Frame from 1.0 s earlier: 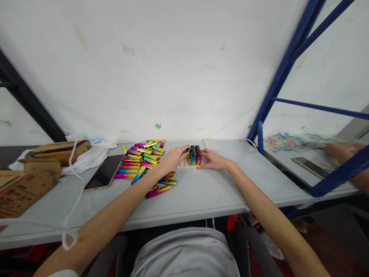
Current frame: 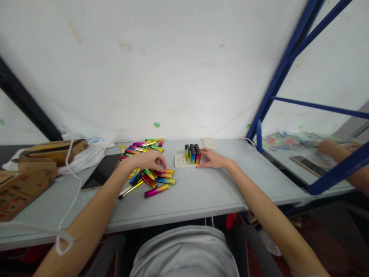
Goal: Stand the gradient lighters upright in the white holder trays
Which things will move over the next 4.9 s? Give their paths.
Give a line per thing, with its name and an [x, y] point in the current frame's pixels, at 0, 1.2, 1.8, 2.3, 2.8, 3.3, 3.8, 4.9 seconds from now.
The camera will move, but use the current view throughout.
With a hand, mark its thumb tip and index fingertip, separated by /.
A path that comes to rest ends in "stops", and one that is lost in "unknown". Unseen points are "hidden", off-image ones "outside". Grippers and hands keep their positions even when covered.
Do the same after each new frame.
magenta-gold gradient lighter: [166, 171] [169, 150] [171, 153] [180, 150] [184, 154] stops
red-gold gradient lighter: [165, 175] [165, 175] [165, 175] [165, 175] [165, 175] [165, 175] [165, 175] [170, 147]
left hand: [164, 171]/[164, 170] [173, 141]/[172, 152] [176, 147]/[172, 155] [184, 150]/[182, 150] [186, 155]/[188, 152] [188, 156]/[191, 148] [164, 175]/[164, 172] [177, 145]/[174, 151]

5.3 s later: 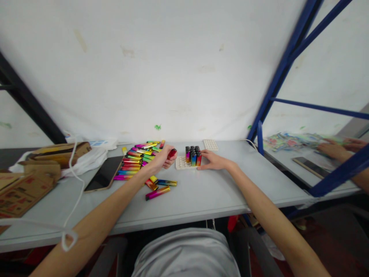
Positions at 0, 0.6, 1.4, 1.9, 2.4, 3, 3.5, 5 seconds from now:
red-gold gradient lighter: [171, 155] [174, 153] [186, 156] [188, 157] stops
blue-gold gradient lighter: [167, 183] [167, 183] [167, 183] [167, 183] [167, 183] [177, 156] [171, 150] [170, 153]
left hand: [177, 146]/[171, 158] [180, 147]/[177, 153] [189, 158]/[190, 155] [189, 162]/[186, 161] [167, 180]/[168, 177] [178, 159]/[176, 157] [177, 147]/[176, 149] [172, 147]/[169, 157]

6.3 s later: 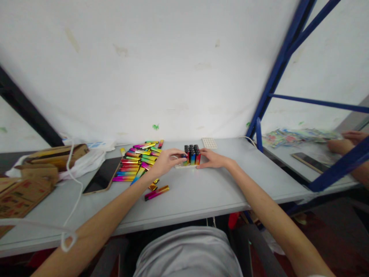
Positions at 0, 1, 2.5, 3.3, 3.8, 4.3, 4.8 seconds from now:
magenta-gold gradient lighter: [157, 193] [157, 193] [161, 179] stops
left hand: [187, 159]/[187, 156] [192, 162]/[186, 156] [164, 179]/[168, 170] [159, 141]/[156, 142] [165, 142]/[159, 141] [164, 144]/[160, 146] [165, 144]/[160, 147]

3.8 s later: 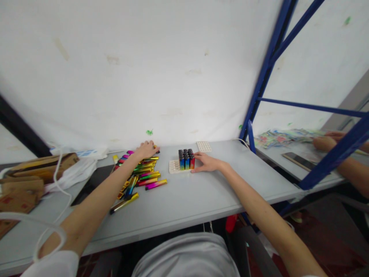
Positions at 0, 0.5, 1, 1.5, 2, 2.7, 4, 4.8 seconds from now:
red-gold gradient lighter: [156, 148] [154, 148] [155, 147] [156, 145] [152, 144] [157, 157] [167, 153] [170, 154]
left hand: [160, 148]/[153, 147] [159, 149]/[154, 151] [159, 149]/[155, 153] [156, 146]/[155, 146] [155, 141]/[153, 143] [160, 149]/[161, 161] [169, 147]/[170, 153] [175, 152]/[176, 151]

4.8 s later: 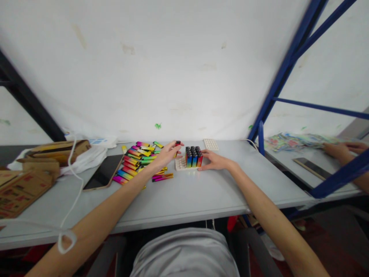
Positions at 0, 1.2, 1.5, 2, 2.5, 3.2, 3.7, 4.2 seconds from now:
green-gold gradient lighter: [158, 145] [160, 145] [161, 145] [163, 135] [168, 142] [166, 146] stops
left hand: [183, 147]/[184, 146] [165, 146]/[169, 143] [157, 148]/[161, 146] [167, 138]/[165, 134] [169, 144]/[168, 142] [172, 140]/[171, 148] [167, 145]/[164, 153] [167, 140]/[168, 151]

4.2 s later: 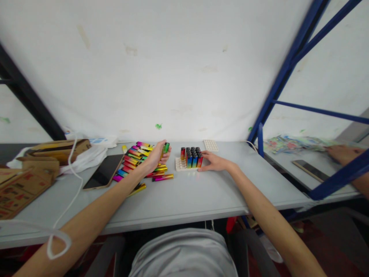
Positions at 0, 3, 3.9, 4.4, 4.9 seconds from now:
green-gold gradient lighter: [166, 148] [183, 155] stops
magenta-gold gradient lighter: [144, 145] [144, 145] [145, 146] [146, 147] [150, 138]
left hand: [167, 141]/[168, 151] [184, 153]/[184, 149] unknown
right hand: [199, 171]/[195, 159] [264, 129]/[259, 131] [208, 160]/[200, 152] [206, 161]/[199, 153] [202, 166]/[198, 154]

